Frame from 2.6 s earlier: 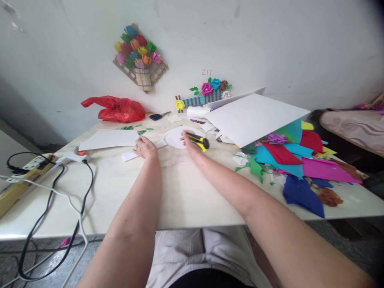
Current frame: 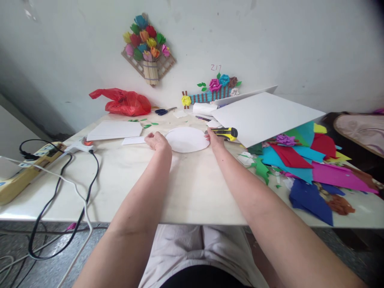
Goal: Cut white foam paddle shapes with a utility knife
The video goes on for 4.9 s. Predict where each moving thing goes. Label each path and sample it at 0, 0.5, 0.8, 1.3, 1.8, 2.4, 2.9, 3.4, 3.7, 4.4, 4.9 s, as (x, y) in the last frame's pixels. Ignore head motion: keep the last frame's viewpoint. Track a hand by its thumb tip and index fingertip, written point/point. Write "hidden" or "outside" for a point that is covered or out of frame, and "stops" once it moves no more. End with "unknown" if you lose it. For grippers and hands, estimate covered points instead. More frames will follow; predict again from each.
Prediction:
white foam paddle cutout: (184, 140) (184, 137) (185, 135) (185, 134) (181, 128) (183, 134) (183, 132) (181, 132) (183, 134) (182, 130) (180, 133)
yellow and black utility knife: (224, 132) (224, 133) (225, 133) (227, 133) (230, 135) (230, 131) (230, 133) (228, 130) (230, 128) (225, 132) (229, 134)
right hand: (207, 128)/(207, 131) (207, 127)/(208, 130) (208, 126)/(209, 129) (210, 127)/(210, 128) (211, 123)/(211, 126) (212, 123)/(209, 126) (210, 122)/(210, 125) (207, 123)/(205, 127) (211, 121)/(208, 124) (203, 125)/(203, 127) (211, 123)/(208, 128)

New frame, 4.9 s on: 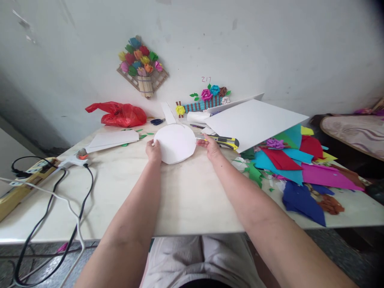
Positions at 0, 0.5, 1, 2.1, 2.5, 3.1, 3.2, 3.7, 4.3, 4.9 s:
white foam paddle cutout: (175, 142) (177, 146) (176, 147) (178, 147) (176, 148) (180, 148) (181, 149) (181, 148) (181, 149) hidden
yellow and black utility knife: (222, 141) (228, 142) (221, 141) (206, 137) (190, 134) (178, 139) (178, 139) (176, 140) stops
left hand: (157, 141)/(154, 140) (158, 143)/(157, 142) (159, 146)/(158, 142) (169, 162)/(161, 141) (167, 162)/(160, 143) (168, 163)/(162, 146) stops
right hand: (204, 131)/(201, 136) (211, 132)/(209, 132) (204, 133)/(204, 136) (189, 135)/(189, 140) (173, 137)/(172, 135) (162, 144)/(163, 144) stops

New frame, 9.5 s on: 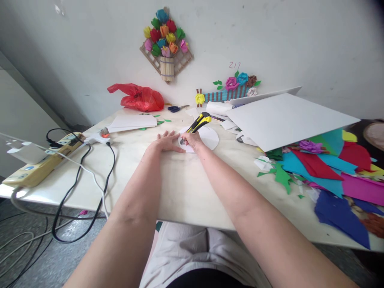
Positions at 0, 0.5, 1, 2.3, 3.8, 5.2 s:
right hand: (182, 136)/(183, 137) (183, 136)/(183, 137) (183, 137)/(183, 137) (185, 138)/(184, 138) (186, 139)/(185, 138) (189, 141)/(187, 140)

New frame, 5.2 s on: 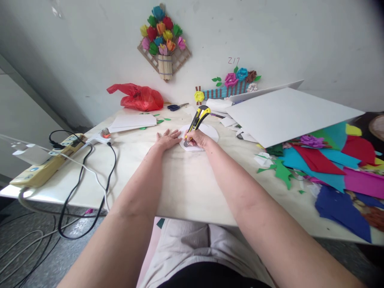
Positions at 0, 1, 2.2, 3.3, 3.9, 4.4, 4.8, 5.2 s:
yellow and black utility knife: (197, 121) (190, 125) (191, 125) (191, 124) stops
right hand: (188, 139)/(186, 138) (176, 139)/(176, 140) (177, 139)/(175, 140) (178, 141)/(175, 141) (179, 141)/(177, 141) (180, 142)/(178, 142) stops

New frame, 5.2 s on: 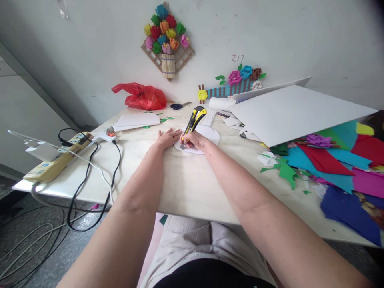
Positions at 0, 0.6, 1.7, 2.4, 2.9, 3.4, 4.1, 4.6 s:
white foam paddle cutout: (198, 138) (199, 138) (191, 138) (190, 133) (192, 135) (189, 123) (193, 118) (192, 122)
yellow and black utility knife: (194, 121) (193, 121) (214, 123) (221, 124) (222, 125) (225, 126) (230, 127) (227, 128)
left hand: (180, 136)/(184, 132) (179, 135)/(182, 131) (177, 137)/(170, 136) (175, 129)/(175, 127) (175, 135)/(178, 133) (173, 131)/(169, 129) (174, 129)/(174, 131) (172, 127)/(170, 129)
right hand: (184, 142)/(182, 142) (183, 141)/(180, 141) (194, 126)/(193, 124) (200, 122)/(199, 119) (201, 122)/(201, 119) unknown

